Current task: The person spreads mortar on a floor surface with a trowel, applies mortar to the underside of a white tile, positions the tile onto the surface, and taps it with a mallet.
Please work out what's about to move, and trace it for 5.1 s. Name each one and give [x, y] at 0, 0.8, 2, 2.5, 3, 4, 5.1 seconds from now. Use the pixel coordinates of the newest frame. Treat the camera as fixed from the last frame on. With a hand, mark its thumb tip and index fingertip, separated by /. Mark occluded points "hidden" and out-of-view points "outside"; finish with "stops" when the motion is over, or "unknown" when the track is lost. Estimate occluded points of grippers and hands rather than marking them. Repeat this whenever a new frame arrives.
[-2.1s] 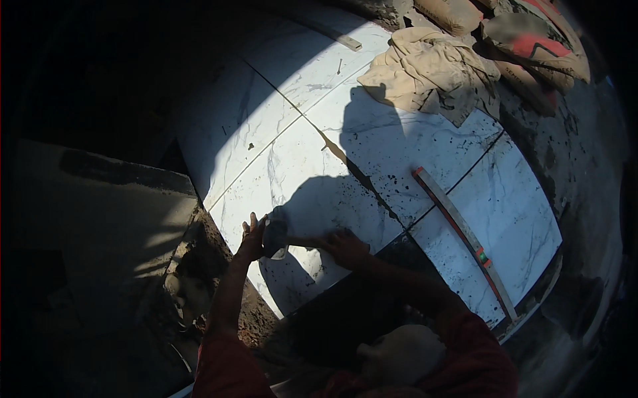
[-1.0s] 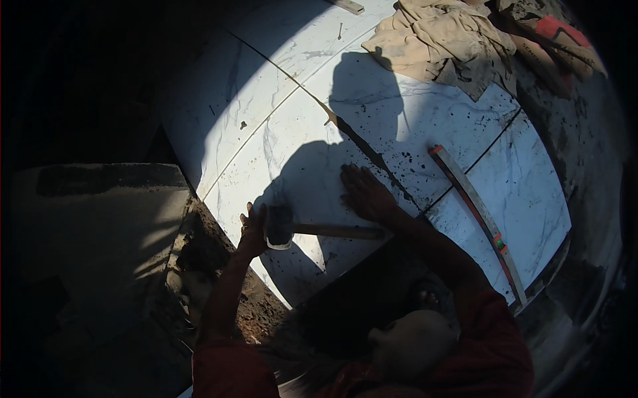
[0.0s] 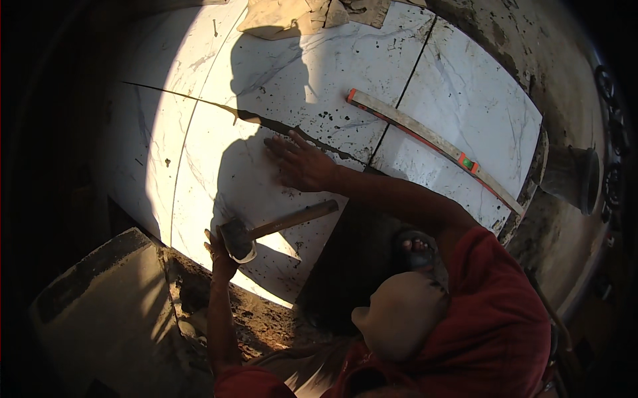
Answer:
left hand: [245, 252]/[219, 229] [244, 254]/[218, 227] [247, 253]/[223, 229] [248, 253]/[222, 230] [247, 250]/[228, 230] [243, 253]/[220, 227] [172, 170]/[163, 170]
right hand: [279, 181]/[271, 151] [260, 197]/[247, 175] [244, 202]/[231, 170] [256, 204]/[246, 174] [257, 205]/[246, 175] [270, 187]/[275, 179] [285, 75]/[277, 73]

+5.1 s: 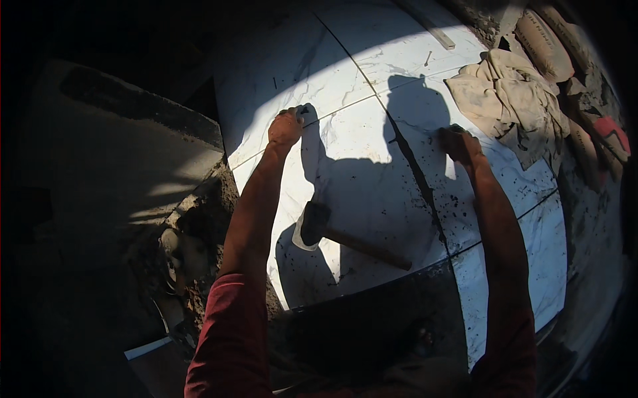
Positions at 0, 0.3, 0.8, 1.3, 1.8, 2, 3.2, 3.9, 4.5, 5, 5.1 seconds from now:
left hand: [303, 119]/[294, 110] [275, 100]/[273, 89] [282, 90]/[281, 88] [301, 100]/[301, 91] [292, 94]/[293, 92] [302, 100]/[298, 95] [379, 103]/[374, 106] [381, 104]/[375, 105] [395, 197]/[391, 171] [404, 298]/[415, 287] [402, 295]/[412, 281]
right hand: [445, 142]/[440, 135] [433, 151]/[437, 149] [446, 155]/[449, 145] [447, 144]/[443, 137] [447, 140]/[447, 138] [445, 138]/[444, 137] [440, 137]/[439, 131] [442, 135]/[444, 135] [485, 183]/[485, 167] [458, 262]/[461, 251] [460, 256]/[462, 251]

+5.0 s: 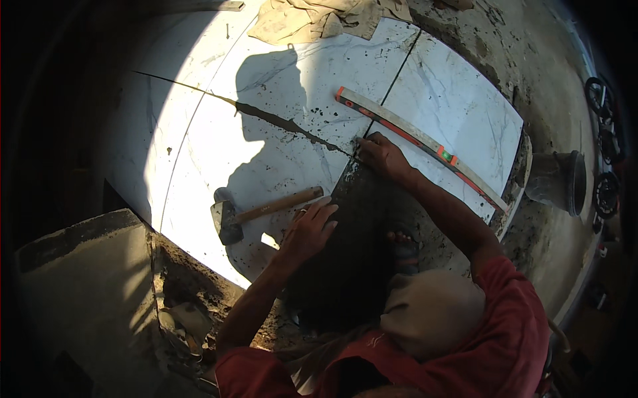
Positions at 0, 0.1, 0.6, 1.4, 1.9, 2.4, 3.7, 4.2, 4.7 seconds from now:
left hand: [334, 224]/[335, 208] [329, 222]/[328, 205] [333, 239]/[332, 222] [332, 236]/[331, 220] [337, 237]/[337, 221] [342, 242]/[342, 224] [271, 263]/[253, 253] [271, 263]/[253, 251] [263, 279]/[251, 256]
right hand: [365, 159]/[360, 147] [364, 152]/[362, 147] [345, 144]/[346, 141] [341, 153]/[343, 150] [340, 150]/[342, 149] [340, 152]/[342, 149] [325, 197]/[305, 184] [315, 206]/[302, 187] [414, 187]/[414, 169]

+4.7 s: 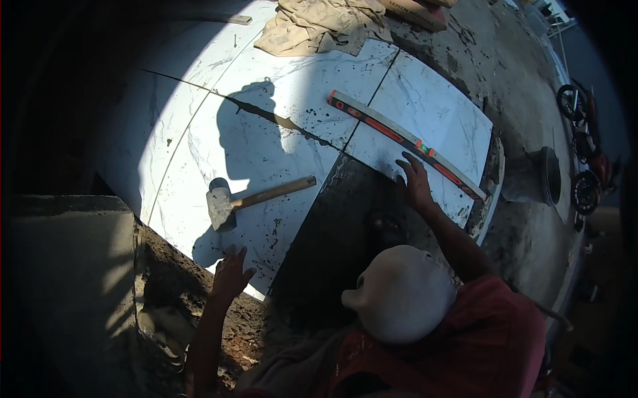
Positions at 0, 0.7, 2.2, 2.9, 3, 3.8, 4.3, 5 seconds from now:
rubber mallet with wooden handle: [247, 201] [247, 201] [247, 201] [247, 201] [247, 201] [264, 202] [362, 247] [366, 253]
left hand: [255, 271]/[244, 248] [322, 276]/[323, 256] [312, 269]/[313, 249] [316, 253]/[314, 238] [316, 253]/[315, 238] [334, 266]/[334, 247] [312, 217]/[313, 209] [304, 225]/[301, 216]
right hand: [400, 178]/[400, 159] [417, 178]/[417, 160] [348, 154]/[350, 150] [354, 158]/[356, 156] [353, 157]/[355, 154] [267, 211]/[263, 206] [357, 252]/[358, 246] [367, 254]/[367, 248]

